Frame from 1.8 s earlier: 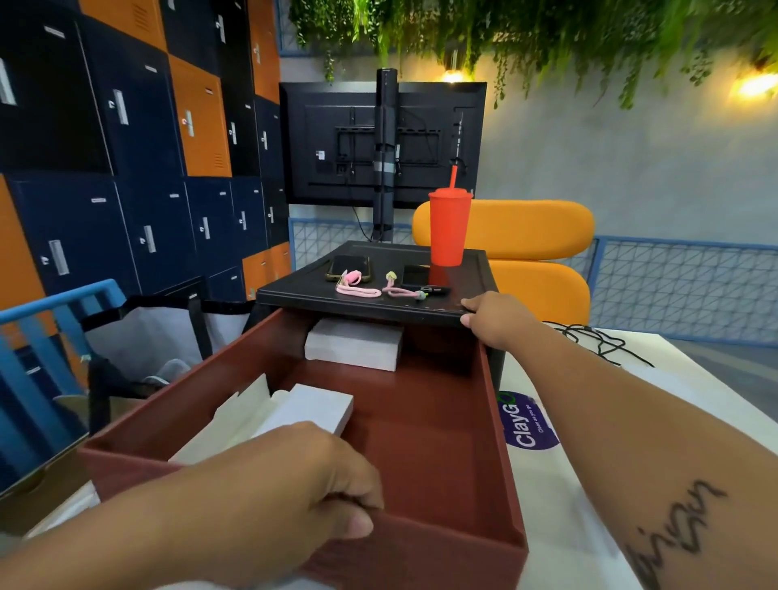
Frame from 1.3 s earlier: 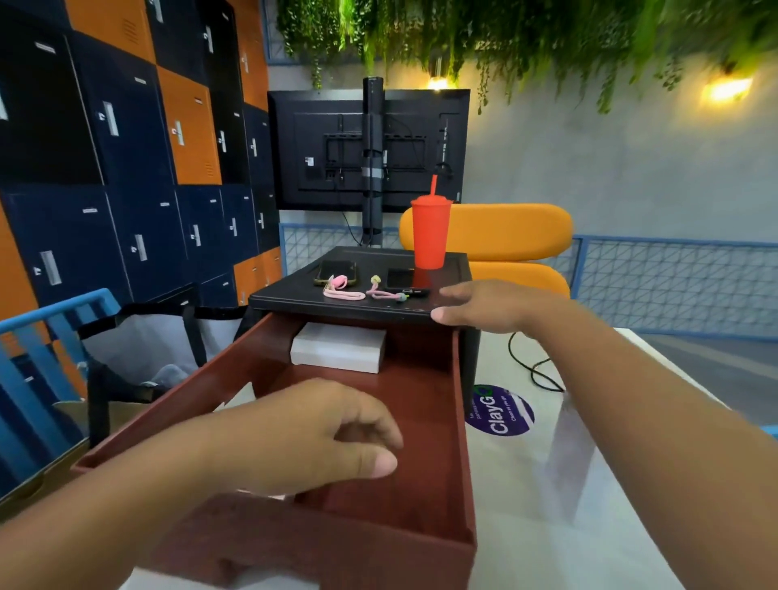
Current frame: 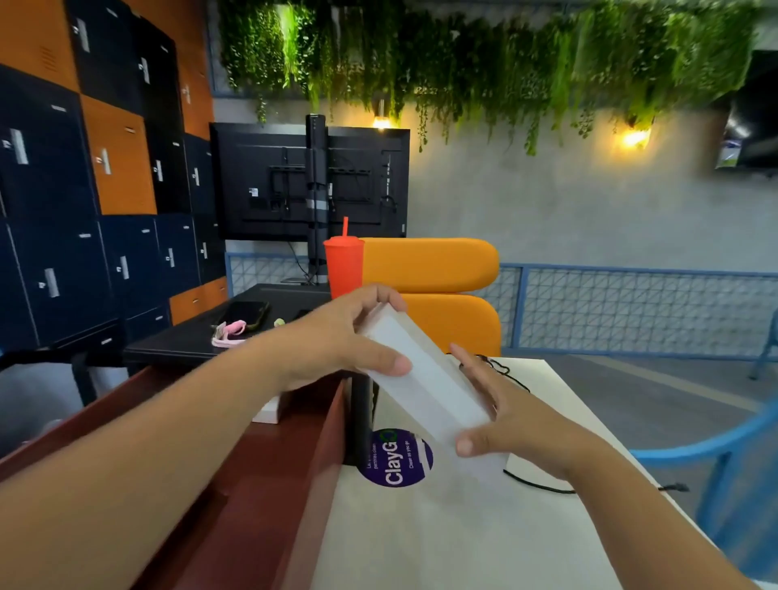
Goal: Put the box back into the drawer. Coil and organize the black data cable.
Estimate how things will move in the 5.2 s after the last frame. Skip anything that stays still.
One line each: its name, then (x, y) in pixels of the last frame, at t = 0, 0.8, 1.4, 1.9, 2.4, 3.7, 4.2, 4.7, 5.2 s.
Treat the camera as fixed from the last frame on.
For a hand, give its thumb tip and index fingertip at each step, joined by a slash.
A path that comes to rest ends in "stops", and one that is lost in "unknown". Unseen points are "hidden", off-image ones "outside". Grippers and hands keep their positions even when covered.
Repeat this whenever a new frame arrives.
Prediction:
closed white cardboard box: (428, 387) (222, 407) (229, 438) (226, 426) (258, 377) stops
red-brown plastic drawer: (219, 499) (219, 499) (219, 499) (219, 499) (219, 499) (192, 500) (207, 445) (218, 429) (216, 433)
black data cable: (517, 383) (517, 383) (517, 383) (517, 383) (517, 383) (517, 383) (517, 383) (517, 383) (493, 422)
left hand: (407, 379)/(412, 317) (124, 419)/(137, 349) (55, 447)/(107, 387) (58, 444)/(96, 386) (98, 449)/(131, 392) (182, 553)/(179, 566) (248, 444)/(243, 456) (266, 417)/(264, 423) (354, 474)/(368, 469)
right hand: (451, 462)/(442, 340) (226, 449)/(234, 359) (224, 474)/(232, 398) (220, 448)/(248, 398) (196, 405)/(208, 384) (355, 347)/(368, 339) (356, 346)/(368, 337) (408, 383)/(427, 375) (493, 499)/(480, 487)

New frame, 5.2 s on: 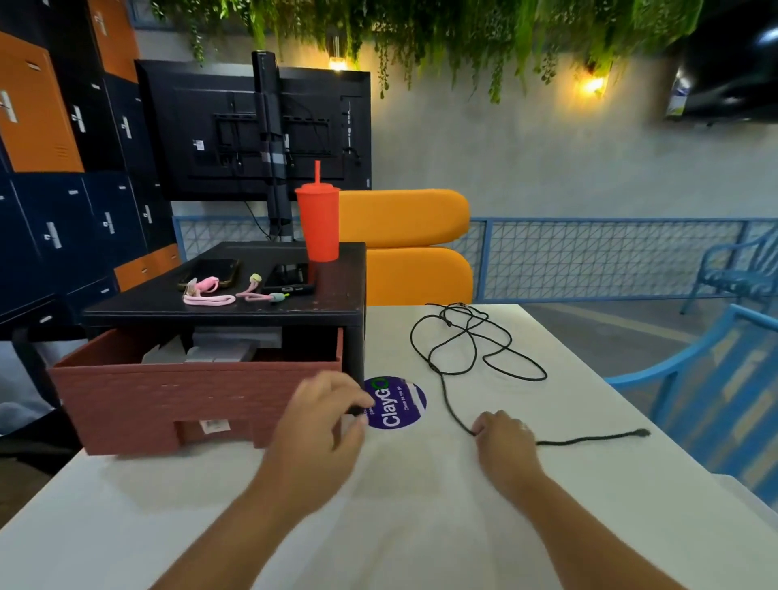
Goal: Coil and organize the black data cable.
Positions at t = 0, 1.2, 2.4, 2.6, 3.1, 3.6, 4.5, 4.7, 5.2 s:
black data cable: (474, 365) (449, 388) (446, 387) (442, 388) (430, 378) (442, 392) (441, 405) (444, 427) (450, 432)
left hand: (365, 415)/(378, 409) (370, 430)/(376, 398) (311, 454)/(337, 476) (333, 549)/(345, 562) (221, 512)/(228, 510) (359, 467)/(371, 446) (391, 497)/(403, 499) (375, 587)/(391, 589) (449, 487)/(466, 509)
right hand: (489, 429)/(474, 421) (449, 557)/(454, 560) (550, 285)/(533, 298) (539, 334)/(534, 331) (533, 411)/(540, 411) (579, 406)/(554, 443) (529, 440)/(546, 421) (520, 438)/(532, 416) (473, 444)/(493, 473)

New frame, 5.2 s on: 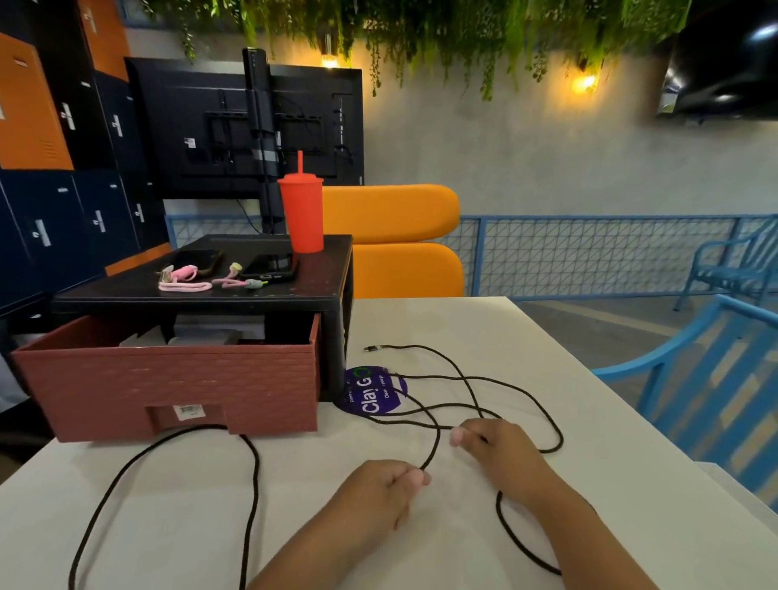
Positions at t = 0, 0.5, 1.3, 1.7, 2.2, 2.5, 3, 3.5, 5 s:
black data cable: (432, 420) (421, 399) (417, 417) (465, 378) (455, 404) (452, 402) (414, 373) (436, 379) (472, 379)
left hand: (420, 467)/(436, 488) (229, 386)/(272, 355) (417, 556)/(426, 564) (285, 505)/(291, 525) (368, 494)/(373, 468) (368, 451)/(355, 424) (374, 454)/(397, 434) (374, 453)/(393, 430) (349, 457)/(351, 419)
right hand: (447, 427)/(467, 455) (542, 399)/(534, 418) (461, 283)/(448, 302) (628, 170)/(611, 176) (535, 400)/(552, 385) (546, 411)/(561, 400) (471, 364)/(466, 337) (459, 408)/(451, 409) (545, 416)/(549, 416)

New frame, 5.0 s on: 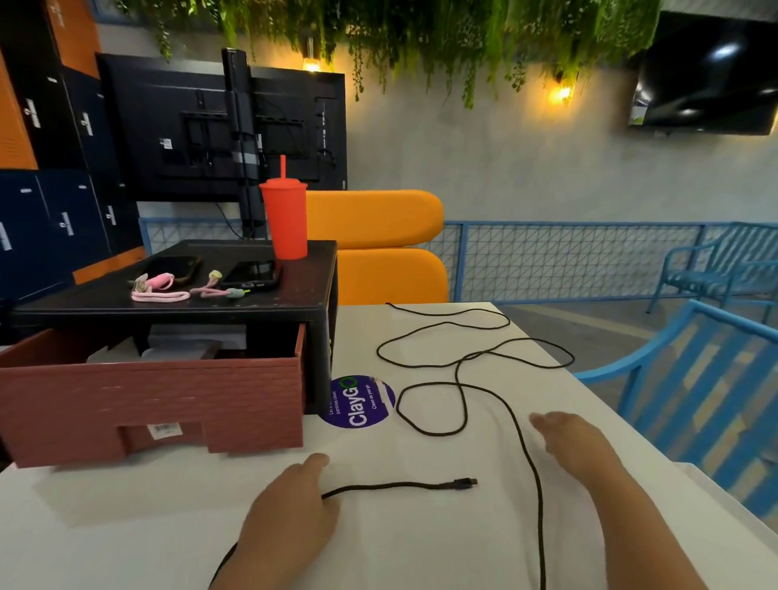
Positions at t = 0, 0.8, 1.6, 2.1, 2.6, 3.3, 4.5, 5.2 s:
black data cable: (462, 389) (441, 394) (440, 392) (430, 394) (427, 396) (432, 406) (420, 408) (420, 413)
left hand: (337, 474)/(339, 433) (333, 424)/(328, 411) (390, 491)/(401, 508) (250, 417)/(298, 380) (276, 411)/(277, 351) (378, 445)/(380, 490) (358, 445)/(389, 411) (335, 421)/(324, 365)
right hand: (534, 424)/(537, 423) (437, 441)/(422, 417) (435, 377)/(423, 403) (433, 412)/(416, 405) (368, 513)/(347, 522) (364, 439)/(380, 426) (404, 386)/(411, 429) (329, 493)/(359, 504)

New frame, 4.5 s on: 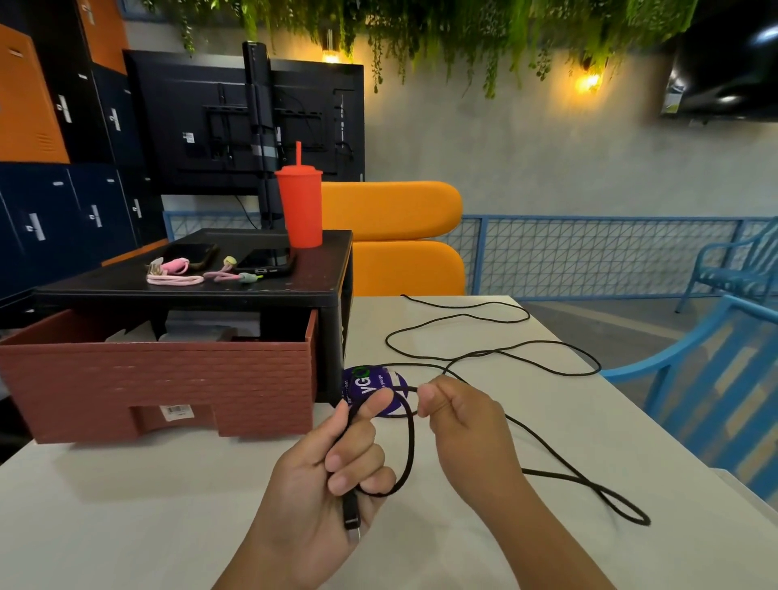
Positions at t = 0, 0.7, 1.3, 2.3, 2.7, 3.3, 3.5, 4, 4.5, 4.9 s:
black data cable: (432, 395) (432, 401) (418, 420) (398, 401) (392, 433) (388, 437) (394, 436) (407, 412) (372, 411) (363, 408)
left hand: (364, 429)/(399, 397) (343, 406)/(332, 348) (371, 423)/(363, 460) (271, 383)/(319, 361) (351, 400)/(319, 344) (363, 433)/(367, 420) (402, 462)/(395, 465) (366, 446)/(341, 478) (307, 373)/(331, 394) (271, 381)/(335, 360)
right hand: (416, 373)/(422, 418) (336, 480)/(367, 493) (366, 429)/(362, 418) (414, 404)/(424, 438) (325, 480)/(329, 497) (384, 429)/(373, 427) (414, 440)/(411, 441) (446, 391)/(437, 390) (440, 372)/(442, 412) (394, 419)/(431, 456)

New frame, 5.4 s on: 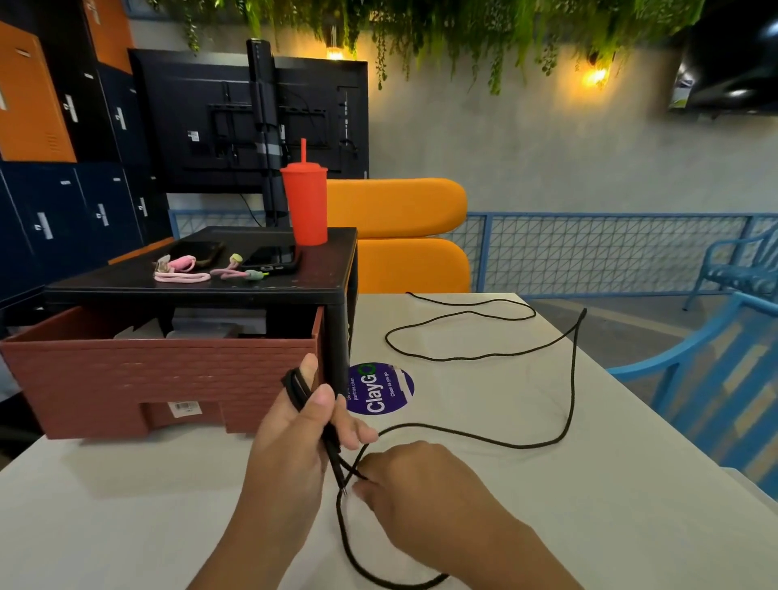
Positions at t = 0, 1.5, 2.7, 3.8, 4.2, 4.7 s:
black data cable: (359, 432) (393, 432) (378, 392) (289, 431) (339, 409) (278, 431)
left hand: (321, 387)/(329, 356) (369, 410)/(366, 449) (305, 376)/(370, 362) (236, 353)/(254, 313) (355, 410)/(359, 369) (221, 357)/(234, 327)
right hand: (348, 467)/(365, 474) (373, 430)/(347, 401) (504, 358)/(526, 385) (314, 527)/(381, 528) (356, 514)/(415, 511) (339, 529)/(411, 527)

